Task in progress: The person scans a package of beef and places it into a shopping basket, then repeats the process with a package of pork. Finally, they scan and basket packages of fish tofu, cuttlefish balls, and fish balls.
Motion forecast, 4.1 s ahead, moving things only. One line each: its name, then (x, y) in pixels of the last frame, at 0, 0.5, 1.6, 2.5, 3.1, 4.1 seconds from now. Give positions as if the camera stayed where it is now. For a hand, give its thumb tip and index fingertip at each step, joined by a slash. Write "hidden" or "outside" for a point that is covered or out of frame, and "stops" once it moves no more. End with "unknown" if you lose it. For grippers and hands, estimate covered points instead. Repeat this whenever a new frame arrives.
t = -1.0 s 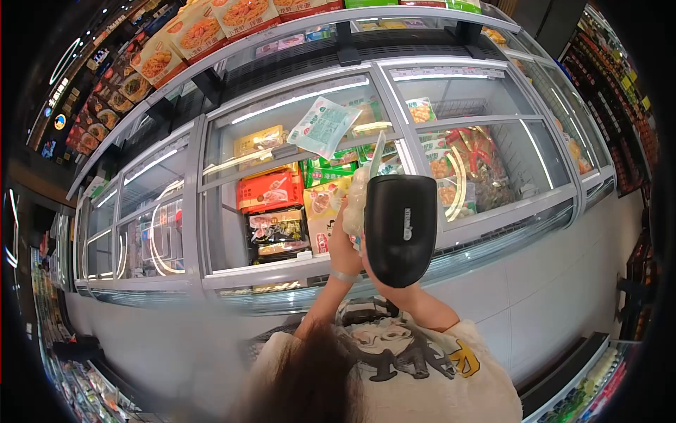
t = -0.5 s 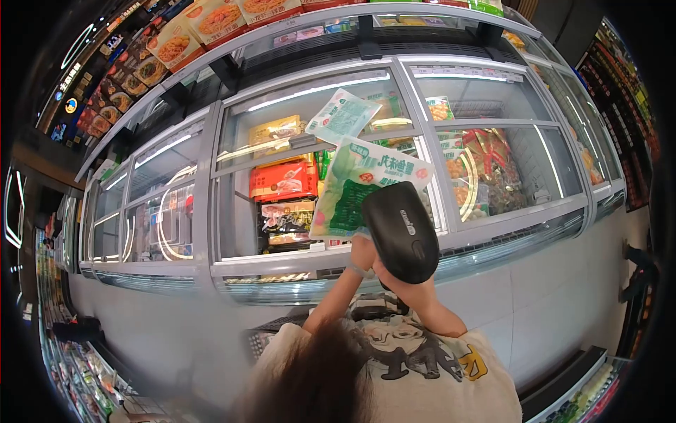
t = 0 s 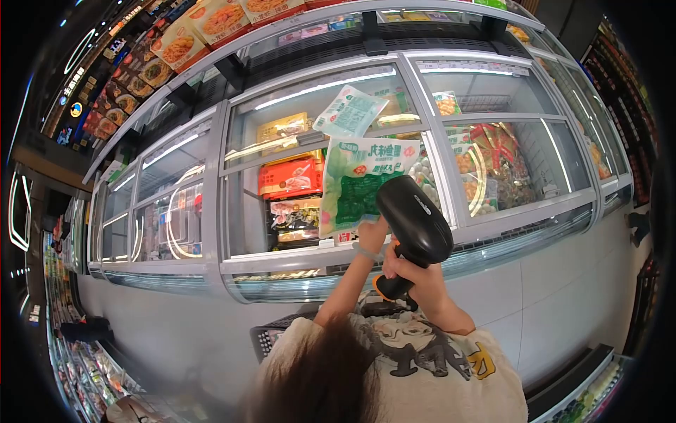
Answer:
black handheld barcode scanner: (412, 227) (415, 225) (404, 139) (417, 127) (381, 116) (460, 188)
green and white bag of fish balls: (364, 185) (371, 192) (364, 171) (345, 103) (346, 109) (325, 233)
left hand: (392, 228)/(392, 216) (395, 232)/(394, 221) (354, 185)/(356, 177) (368, 116)/(350, 101) (337, 100)/(331, 111) (302, 254)/(300, 241)
right hand: (393, 264)/(392, 237) (395, 260)/(395, 236) (402, 163)/(401, 151) (410, 129)/(410, 126) (379, 120)/(371, 114) (454, 208)/(441, 182)

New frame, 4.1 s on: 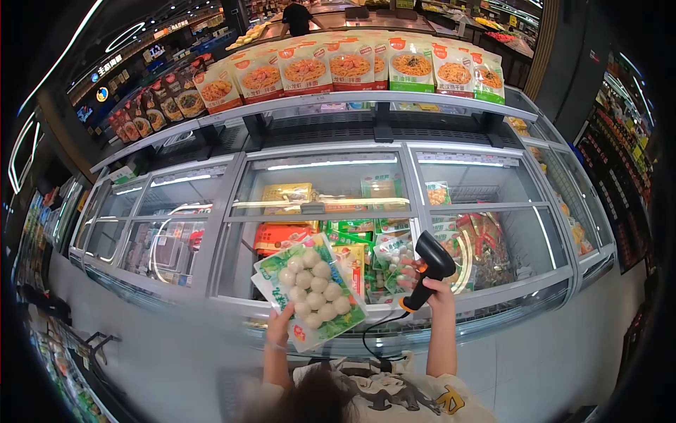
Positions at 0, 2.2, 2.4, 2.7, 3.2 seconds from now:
black handheld barcode scanner: (431, 266) (297, 235) (298, 262) (296, 305) (284, 410)
green and white bag of fish balls: (313, 291) hidden hidden outside outside
sliding glass freezer lid: (322, 188) (298, 208) (287, 255) (271, 290) (273, 333)
right hand: (424, 282)/(416, 261) (307, 245)/(306, 237) (306, 270)/(303, 266) (309, 314)/(302, 308) (302, 418)/(295, 407)

